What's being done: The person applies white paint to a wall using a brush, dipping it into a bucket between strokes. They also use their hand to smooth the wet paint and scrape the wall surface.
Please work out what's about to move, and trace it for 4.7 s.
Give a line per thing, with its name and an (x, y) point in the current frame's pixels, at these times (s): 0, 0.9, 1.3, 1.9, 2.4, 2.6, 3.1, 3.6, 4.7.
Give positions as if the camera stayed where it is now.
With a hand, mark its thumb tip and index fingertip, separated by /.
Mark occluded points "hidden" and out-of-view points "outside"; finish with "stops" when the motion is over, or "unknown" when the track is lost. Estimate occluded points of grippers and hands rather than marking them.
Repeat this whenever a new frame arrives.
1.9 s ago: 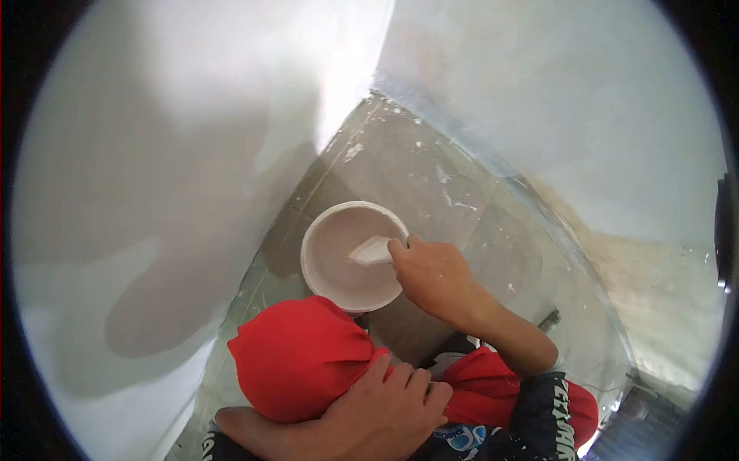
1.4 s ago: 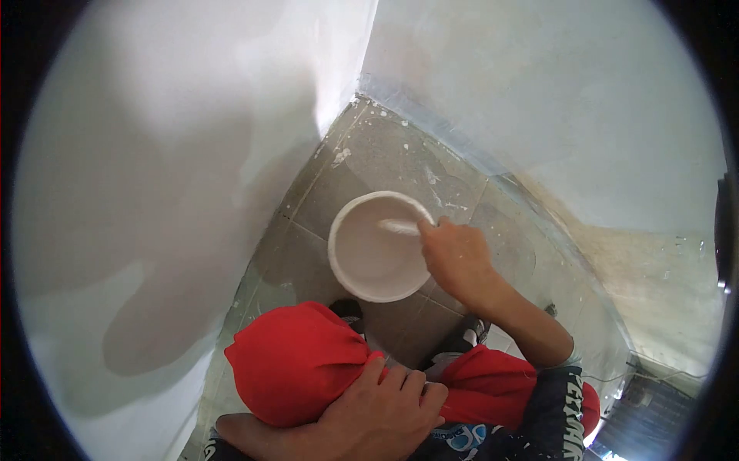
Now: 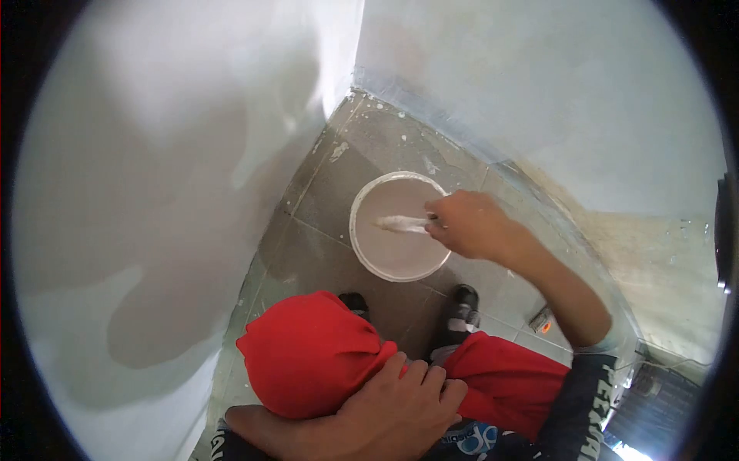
wide white paintbrush: (410, 225) (520, 204) (498, 194) (504, 194) (496, 190) (512, 186) (495, 191) (506, 189) (544, 180)
left hand: (453, 420)/(444, 397) (420, 326)/(404, 312) (426, 318)/(408, 305) (424, 318)/(407, 302) (440, 318)/(422, 302) (425, 317)/(408, 302) stops
right hand: (434, 223)/(442, 220) (525, 222)/(516, 226) (491, 200)/(487, 207) (499, 200)/(494, 207) (493, 193)/(488, 198) (507, 189)/(502, 195) (490, 195)/(487, 201) (500, 194)/(494, 200) (538, 191)/(531, 199)

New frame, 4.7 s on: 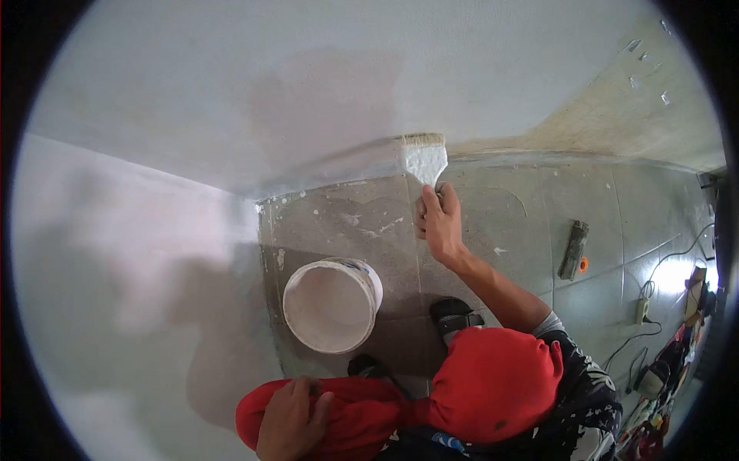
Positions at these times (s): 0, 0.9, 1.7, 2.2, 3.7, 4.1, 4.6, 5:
wide white paintbrush: (427, 167) (413, 191) (445, 198) (477, 142) (456, 163) (446, 192) (446, 180) (457, 187)
right hand: (427, 185)/(428, 198) (416, 205)/(420, 216) (445, 207)/(446, 215) (479, 168)/(478, 182) (458, 178)/(461, 187) (446, 201)/(450, 210) (445, 194)/(449, 201) (473, 200)/(467, 210)

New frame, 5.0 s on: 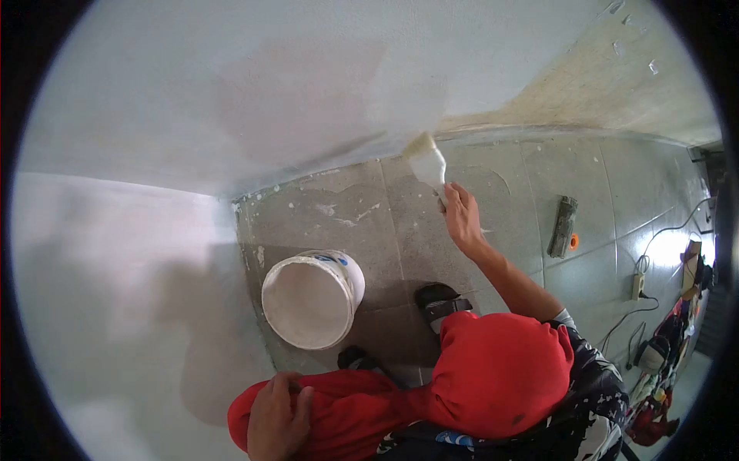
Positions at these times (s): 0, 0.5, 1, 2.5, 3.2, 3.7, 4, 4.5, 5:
wide white paintbrush: (431, 168) (422, 178) (422, 163) (434, 108) (421, 118) (400, 165) (436, 177) (472, 123) (458, 140)
right hand: (448, 181)/(444, 192) (423, 191)/(431, 192) (422, 174)/(429, 176) (437, 144)/(443, 143) (422, 148)/(428, 159) (403, 180)/(407, 185) (438, 190)/(437, 195) (478, 140)/(483, 149) (466, 158)/(466, 166)

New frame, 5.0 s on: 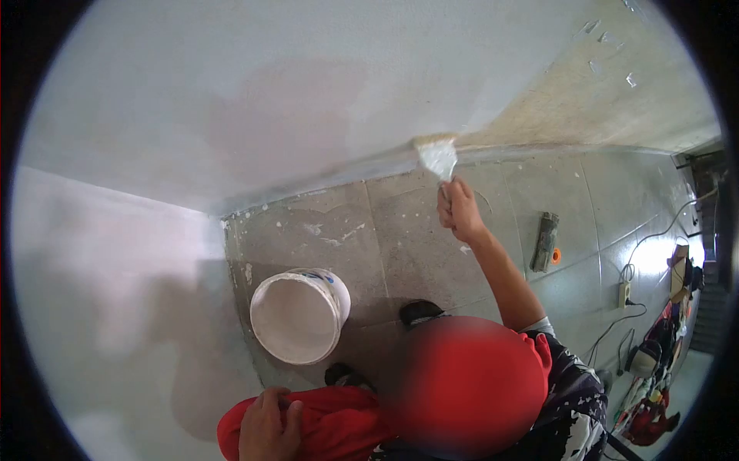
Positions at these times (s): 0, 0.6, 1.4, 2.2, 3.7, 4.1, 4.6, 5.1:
wide white paintbrush: (440, 161) (481, 127) (440, 189) (435, 186) (296, 327) (297, 318) (294, 322) (304, 320)
left hand: (294, 402)/(283, 393) (294, 396)/(281, 389) (292, 398)/(280, 391) (293, 394)/(281, 386) (327, 439)/(310, 425) (317, 451)/(300, 433) (311, 454)/(293, 433) (316, 443)/(298, 421)
right hand: (447, 178)/(448, 186) (486, 157)/(481, 163) (450, 205)/(457, 210) (439, 198)/(450, 197) (315, 321)/(307, 320) (310, 314)/(303, 313) (306, 316)/(301, 313) (314, 299)/(334, 311)

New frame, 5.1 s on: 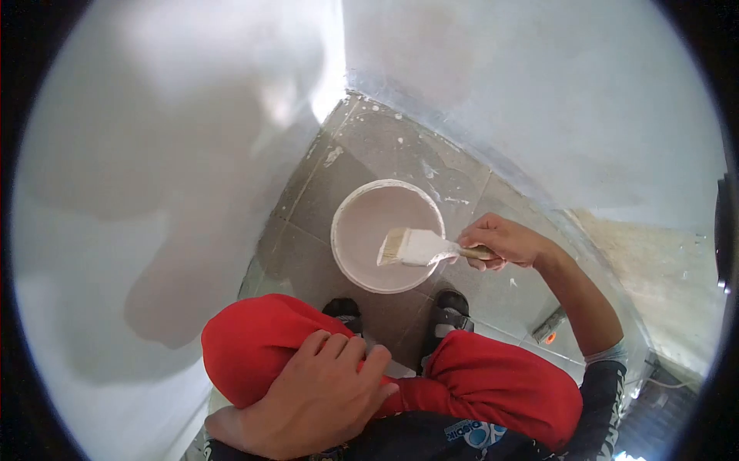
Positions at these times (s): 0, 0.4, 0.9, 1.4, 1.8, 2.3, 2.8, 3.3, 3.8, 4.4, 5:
wide white paintbrush: (428, 248) (541, 247) (536, 232) (533, 224) (540, 224) (541, 224) (529, 222) (537, 222) (525, 220) (535, 230) (555, 228)
left hand: (393, 392)/(376, 356) (403, 352)/(388, 327) (400, 319)/(374, 301) (394, 312)/(382, 295) (387, 312)/(364, 295) unknown
right hand: (463, 238)/(469, 260) (544, 259)/(529, 266) (534, 243)/(524, 247) (531, 234)/(521, 239) (536, 237)/(526, 242) (538, 235)/(527, 242) (526, 235)/(517, 240) (531, 233)/(520, 240) (521, 229)/(514, 236) (531, 242)/(521, 247) (549, 238)/(540, 245)

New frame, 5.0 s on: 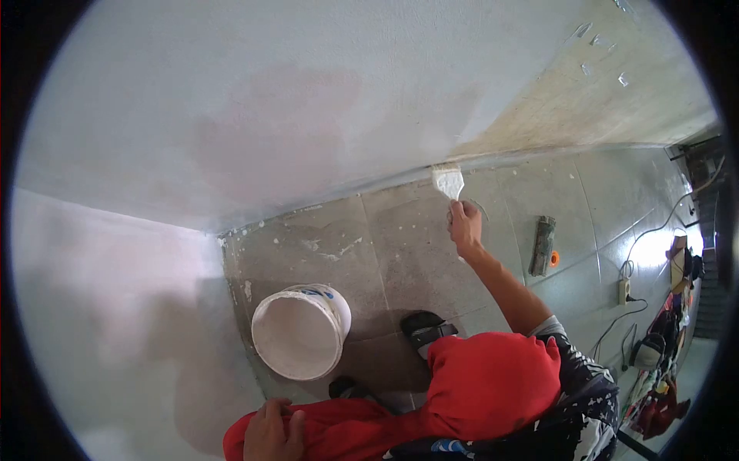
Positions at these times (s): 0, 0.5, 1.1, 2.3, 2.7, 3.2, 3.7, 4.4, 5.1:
wide white paintbrush: (450, 184) (431, 196) (438, 193) (466, 188) (512, 134) (464, 184) (503, 136) (480, 176) (481, 137)
right hand: (453, 199)/(451, 212) (437, 208)/(436, 219) (446, 208)/(444, 219) (472, 201)/(470, 212) (524, 160)/(514, 168) (471, 196)/(468, 207) (518, 156)/(510, 169) (487, 188)/(484, 202) (487, 161)/(478, 175)

